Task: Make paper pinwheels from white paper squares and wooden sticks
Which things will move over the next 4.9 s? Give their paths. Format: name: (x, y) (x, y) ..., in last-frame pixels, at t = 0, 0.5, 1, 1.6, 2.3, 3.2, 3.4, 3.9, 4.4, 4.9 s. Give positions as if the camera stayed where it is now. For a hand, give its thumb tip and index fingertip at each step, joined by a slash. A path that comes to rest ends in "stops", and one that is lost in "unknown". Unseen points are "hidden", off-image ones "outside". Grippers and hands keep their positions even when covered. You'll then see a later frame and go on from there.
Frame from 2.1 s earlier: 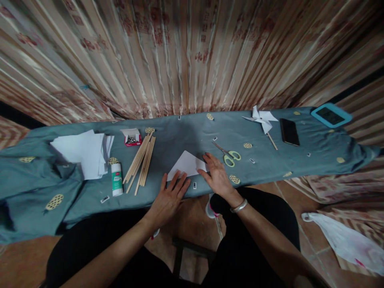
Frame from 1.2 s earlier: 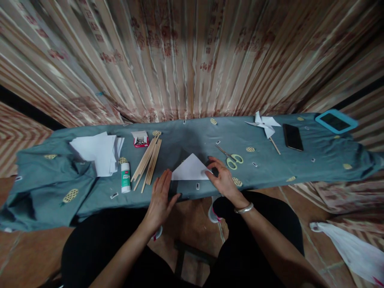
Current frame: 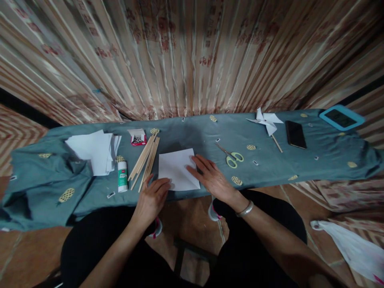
white paper square: (179, 170) (190, 182) (189, 174) (191, 179) (187, 173) (187, 173) (188, 173) (188, 174) stops
left hand: (166, 188)/(172, 187) (175, 191)/(182, 188) (176, 184)/(178, 178) (175, 185)/(183, 179) (191, 193)/(200, 179) (197, 197)/(198, 178) (196, 197)/(198, 178) (189, 197)/(192, 179) (163, 206)/(165, 186) (170, 196)/(166, 176)
right hand: (201, 175)/(187, 169) (206, 192)/(201, 191) (204, 176)/(204, 181) (203, 187)/(197, 181) (205, 178)/(204, 177) (205, 175)/(205, 173) (204, 175)/(204, 170) (203, 181)/(205, 167) (221, 181)/(218, 170) (205, 180)/(204, 177)

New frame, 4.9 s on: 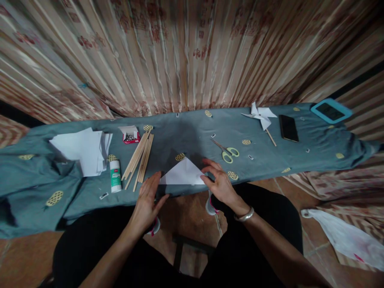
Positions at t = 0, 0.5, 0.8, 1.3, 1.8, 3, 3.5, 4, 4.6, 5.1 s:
white paper square: (184, 174) (188, 174) (185, 176) (180, 167) (179, 169) (167, 146) (169, 148) (172, 149) stops
green-handled scissors: (226, 151) (226, 151) (226, 151) (226, 151) (226, 152) (197, 202) (193, 204) stops
left hand: (166, 194)/(161, 173) (177, 190)/(185, 182) (173, 192)/(185, 184) (174, 182)/(182, 176) (170, 200)/(173, 186) (172, 172)/(164, 154) (178, 177)/(164, 156) (179, 179)/(165, 157) stops
right hand: (201, 176)/(200, 173) (206, 181)/(200, 178) (209, 185)/(195, 180) (208, 167)/(199, 160) (229, 157)/(227, 149) (201, 214)/(188, 197) (192, 215)/(181, 198) stops

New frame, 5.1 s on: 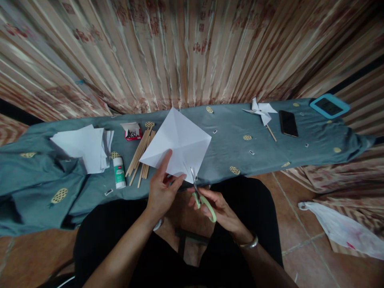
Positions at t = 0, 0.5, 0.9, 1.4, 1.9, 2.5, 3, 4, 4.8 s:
white paper square: (177, 146) (177, 146) (177, 145) (177, 145) (177, 145) (180, 146) (182, 149) (184, 153) (187, 155)
left hand: (185, 174)/(170, 153) (186, 175)/(171, 154) (186, 175)/(171, 153) (185, 175)/(171, 153) (185, 175)/(171, 153) (184, 174)/(174, 154) (187, 176)/(179, 156) (191, 180)/(182, 158) (193, 181)/(185, 159)

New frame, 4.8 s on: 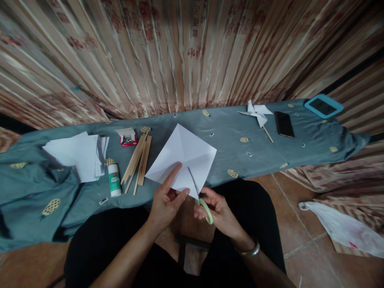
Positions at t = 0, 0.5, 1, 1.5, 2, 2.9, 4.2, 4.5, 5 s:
white paper square: (182, 160) (183, 160) (169, 157) (187, 189) (195, 157) (159, 149) (164, 151) stops
green-handled scissors: (200, 201) (200, 200) (209, 209) (221, 166) (230, 153) (191, 199) stops
left hand: (189, 187)/(181, 165) (189, 188)/(181, 166) (176, 181)/(168, 163) (182, 192)/(183, 187) (174, 191)/(168, 159) (164, 165)/(158, 158) (169, 166)/(156, 151) stops
right hand: (192, 210)/(190, 196) (192, 208)/(191, 197) (209, 224)/(200, 212) (211, 180)/(213, 163) (215, 159)/(220, 152) (185, 211)/(182, 205) stops

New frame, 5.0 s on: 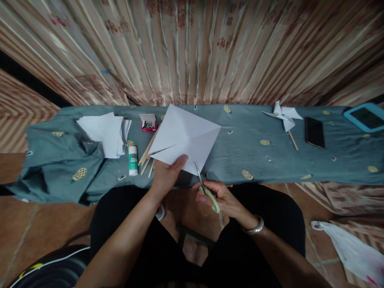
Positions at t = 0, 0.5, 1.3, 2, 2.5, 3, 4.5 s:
white paper square: (184, 139) (184, 140) (186, 141) (189, 143) (190, 144) (192, 147) (194, 149)
left hand: (188, 155)/(178, 139) (187, 155)/(182, 145) (189, 157)/(185, 149) (191, 159)/(187, 153) (193, 161)/(187, 154) (195, 164)/(190, 155) (196, 166)/(192, 158)

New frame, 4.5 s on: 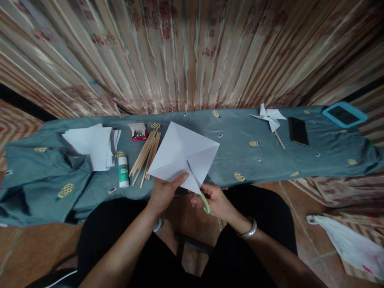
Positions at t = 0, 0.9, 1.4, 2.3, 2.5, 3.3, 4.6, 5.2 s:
white paper square: (184, 157) (165, 151) (192, 177) (176, 154) (163, 147) (168, 148) (169, 147) (171, 150)
green-handled scissors: (201, 194) (206, 194) (229, 161) (213, 172) (201, 191) (197, 195) stops
left hand: (187, 173)/(183, 166) (171, 165)/(164, 157) (184, 186)/(181, 178) (182, 167)/(174, 155) (170, 161)/(163, 151) (175, 163)/(169, 154) (174, 164)/(168, 156) (176, 166)/(170, 158)
right hand: (189, 202)/(189, 198) (202, 207)/(200, 202) (217, 172)/(216, 163) (205, 173)/(202, 174) (197, 196)/(191, 196) (194, 204)/(186, 203) (189, 212)/(189, 203) (188, 210)/(189, 201)

